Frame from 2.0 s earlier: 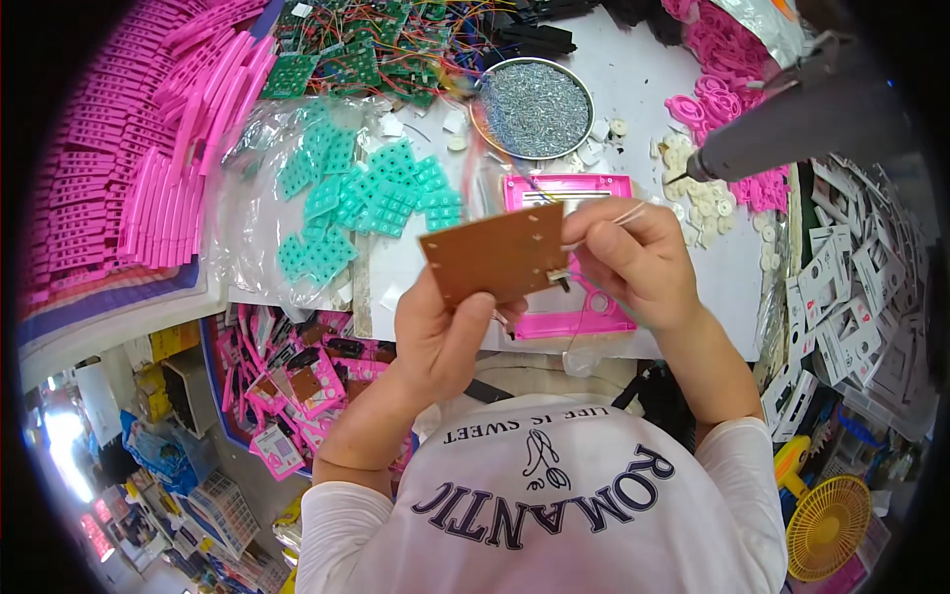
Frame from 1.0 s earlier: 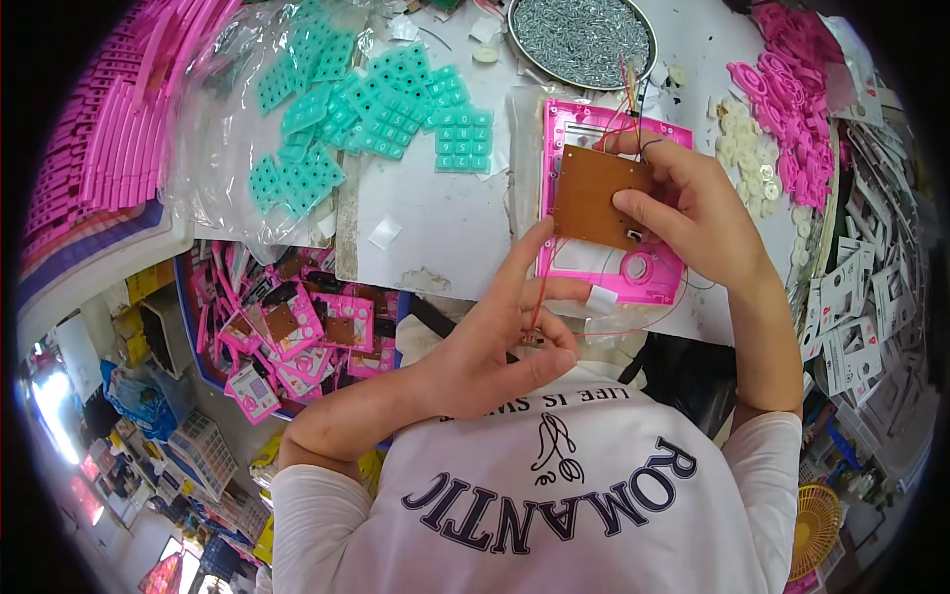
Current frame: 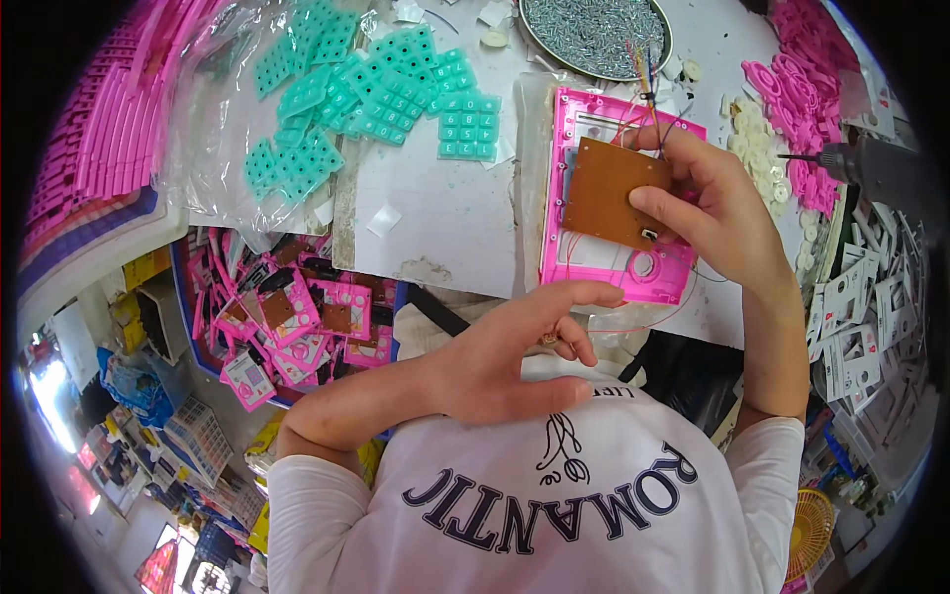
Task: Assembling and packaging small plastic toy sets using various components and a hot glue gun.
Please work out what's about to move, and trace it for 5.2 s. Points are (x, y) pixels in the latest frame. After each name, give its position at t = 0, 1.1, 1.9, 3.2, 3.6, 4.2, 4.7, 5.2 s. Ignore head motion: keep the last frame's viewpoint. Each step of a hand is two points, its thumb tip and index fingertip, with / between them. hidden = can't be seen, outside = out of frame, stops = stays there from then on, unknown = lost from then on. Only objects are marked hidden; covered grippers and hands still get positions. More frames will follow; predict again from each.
brown circuit board with wires: (615, 193) (643, 211) (596, 185) stops
gray electric screwdriver: (883, 168) (883, 168) (883, 168) (843, 100) (868, 307) (866, 334) (852, 213) (834, 183)
left hand: (572, 394)/(610, 295) (524, 229)/(556, 212) (546, 258)/(576, 218) (568, 40)/(567, 31) (609, 253)/(631, 235) (613, 263)/(632, 247) (582, 230)/(581, 228) (585, 229)/(587, 225)
right hand: (637, 196)/(626, 150) (661, 214)/(643, 162) (617, 241)/(623, 186) unknown

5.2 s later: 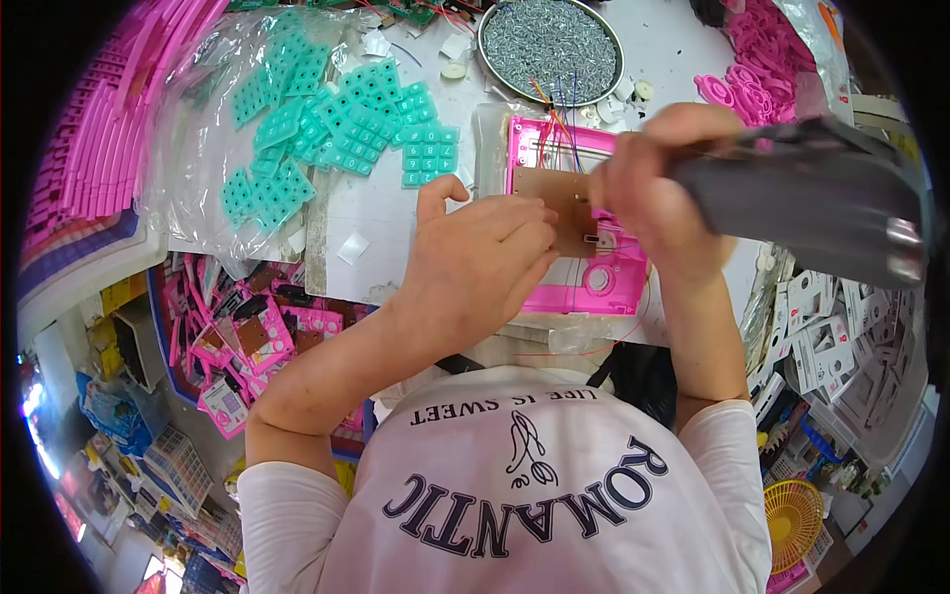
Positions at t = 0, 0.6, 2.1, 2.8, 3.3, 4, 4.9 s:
gray electric screwdriver: (772, 186) (792, 249) (747, 238) (740, 142) (762, 104) stops
left hand: (540, 249)/(543, 246) (552, 140)/(550, 118) (543, 266)/(526, 229) (561, 335)/(562, 304) (534, 234)/(529, 245) (529, 255)/(533, 255) (528, 260)/(525, 251)
right hand: (649, 191)/(661, 134) (756, 282)/(740, 158) (670, 272)/(657, 157) (625, 161)/(620, 35) (569, 246)/(562, 229) (559, 250)/(561, 237) (558, 256)/(566, 247)

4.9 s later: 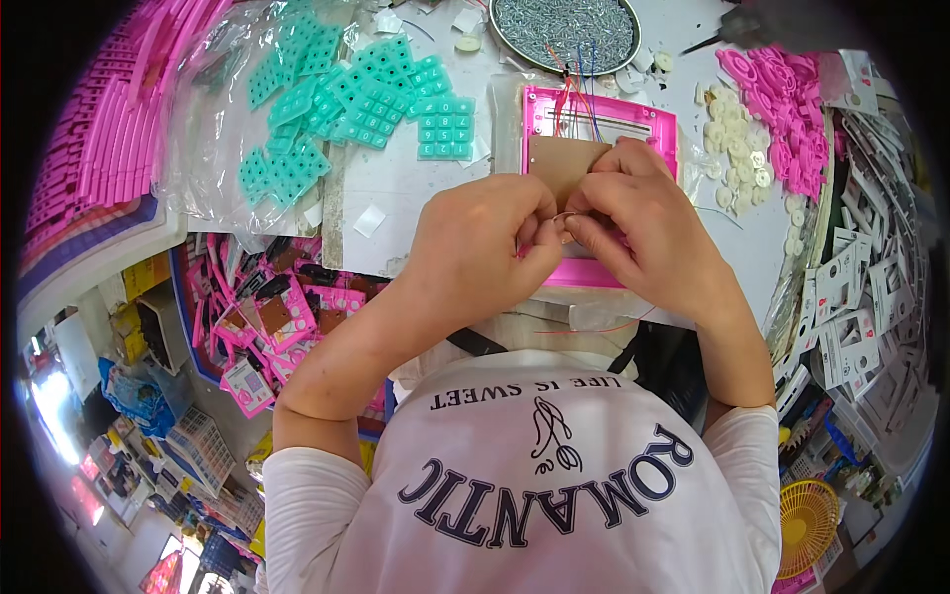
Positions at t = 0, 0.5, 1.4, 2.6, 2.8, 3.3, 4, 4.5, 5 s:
copper foil sticker with white backing: (563, 227) (579, 222) (566, 230) (551, 245) (543, 244) hidden hidden hidden hidden
left hand: (548, 230)/(543, 220) (560, 228)/(563, 227) (557, 221)/(571, 206) (493, 241)/(482, 219) (493, 267)/(484, 266) (513, 232)/(510, 236) (545, 232)/(553, 232) (581, 267)/(590, 253) (578, 266)/(597, 252)
right hand: (578, 227)/(586, 218) (588, 246)/(592, 219) (584, 264)/(574, 243) (594, 290)/(573, 248) (580, 280)/(558, 231) (575, 309)/(549, 237) (600, 308)/(578, 242) (634, 263)/(635, 228) (639, 245)/(637, 219)

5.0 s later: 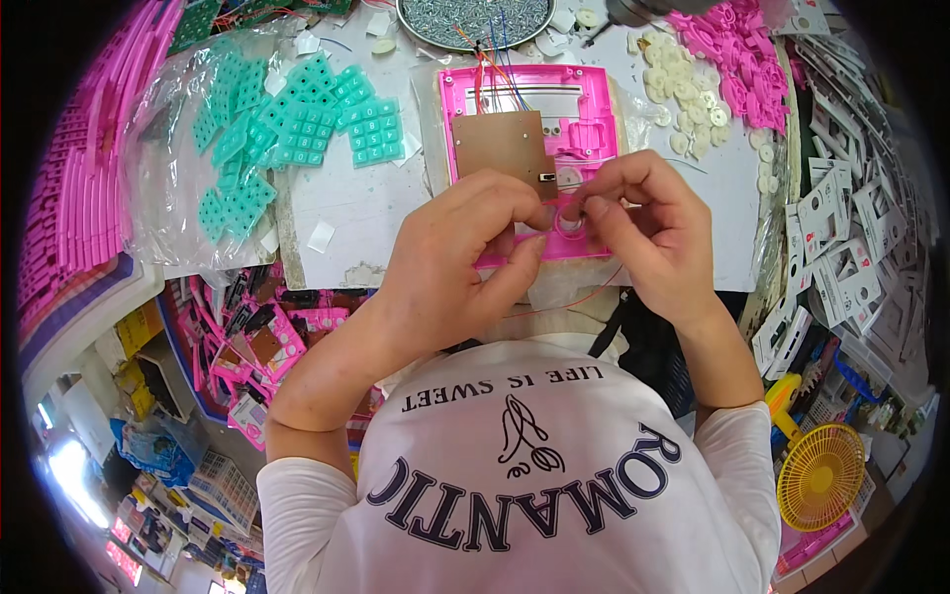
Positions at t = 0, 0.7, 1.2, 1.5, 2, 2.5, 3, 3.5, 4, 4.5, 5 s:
left hand: (524, 241)/(539, 223) (521, 267)/(530, 250) (560, 301)/(588, 252) (556, 296)/(585, 251) (554, 274)/(578, 243) (470, 64)/(460, 44) (481, 78)/(471, 62) (435, 76)/(424, 56) (488, 103)/(474, 94) (515, 86)/(516, 73) (526, 113)/(528, 106)
right hand: (585, 207)/(578, 180) (596, 268)/(595, 246) (591, 261)/(599, 238) (603, 283)/(600, 245) (525, 89)/(541, 83) (546, 161)/(511, 153) (522, 57)/(489, 36) (532, 85)/(540, 76) (540, 92)/(543, 79) (570, 100)/(579, 96) (576, 179)/(576, 168)

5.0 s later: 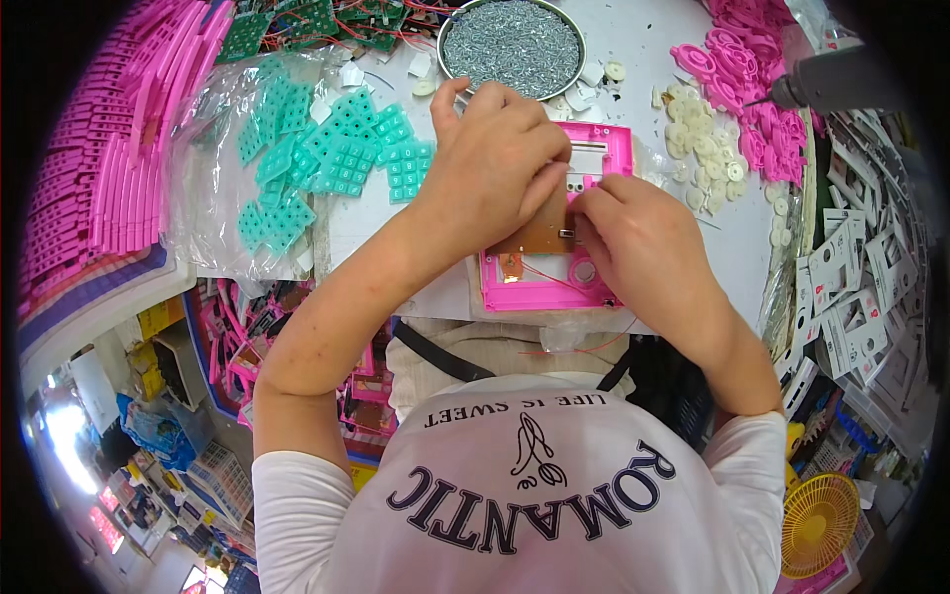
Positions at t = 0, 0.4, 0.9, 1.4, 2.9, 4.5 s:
left hand: (552, 166)/(555, 160) (574, 181)/(578, 166) (567, 180)/(560, 169) (571, 173)/(561, 165) (564, 169)/(559, 162) (474, 188)/(485, 138)
right hand: (594, 232)/(594, 221) (599, 215)/(599, 201) (603, 199)/(603, 190) (588, 191)/(592, 179) (594, 246)/(579, 176) (602, 234)/(584, 188)

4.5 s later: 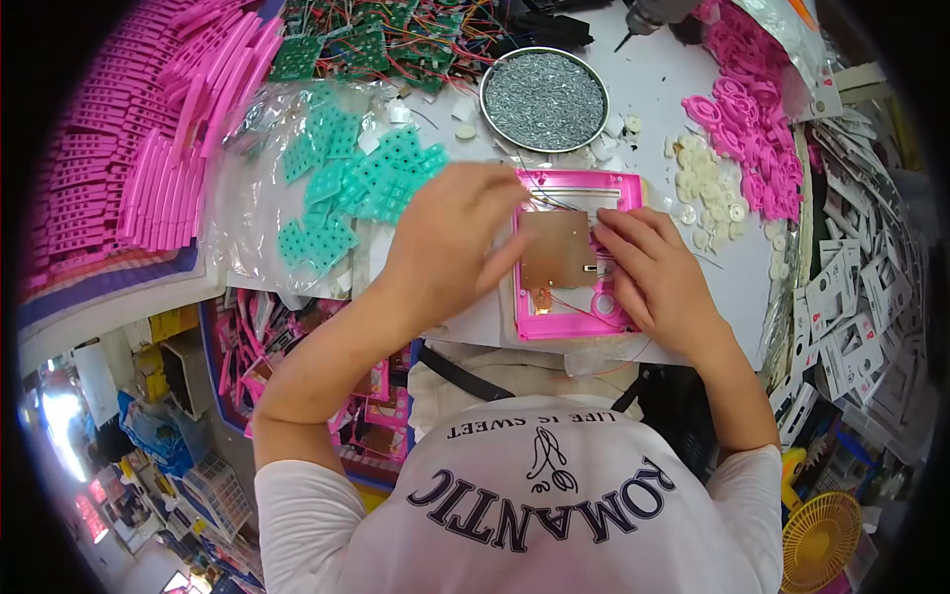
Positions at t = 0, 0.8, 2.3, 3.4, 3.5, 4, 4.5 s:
black plastic part: hidden hidden hidden (581, 302) (541, 299) (592, 232) (581, 237)
left hand: (510, 225)/(523, 181) (495, 188)/(478, 189) (548, 212)/(551, 198) (528, 203)/(525, 188) (529, 196)/(526, 181) (542, 211)/(545, 199) (550, 216)/(548, 206)
right hand: (618, 269)/(603, 227) (556, 254)/(537, 218) (682, 191)/(674, 153) (600, 313)/(587, 283) (562, 305)/(541, 285) (617, 255)/(605, 200) (612, 262)/(595, 209)

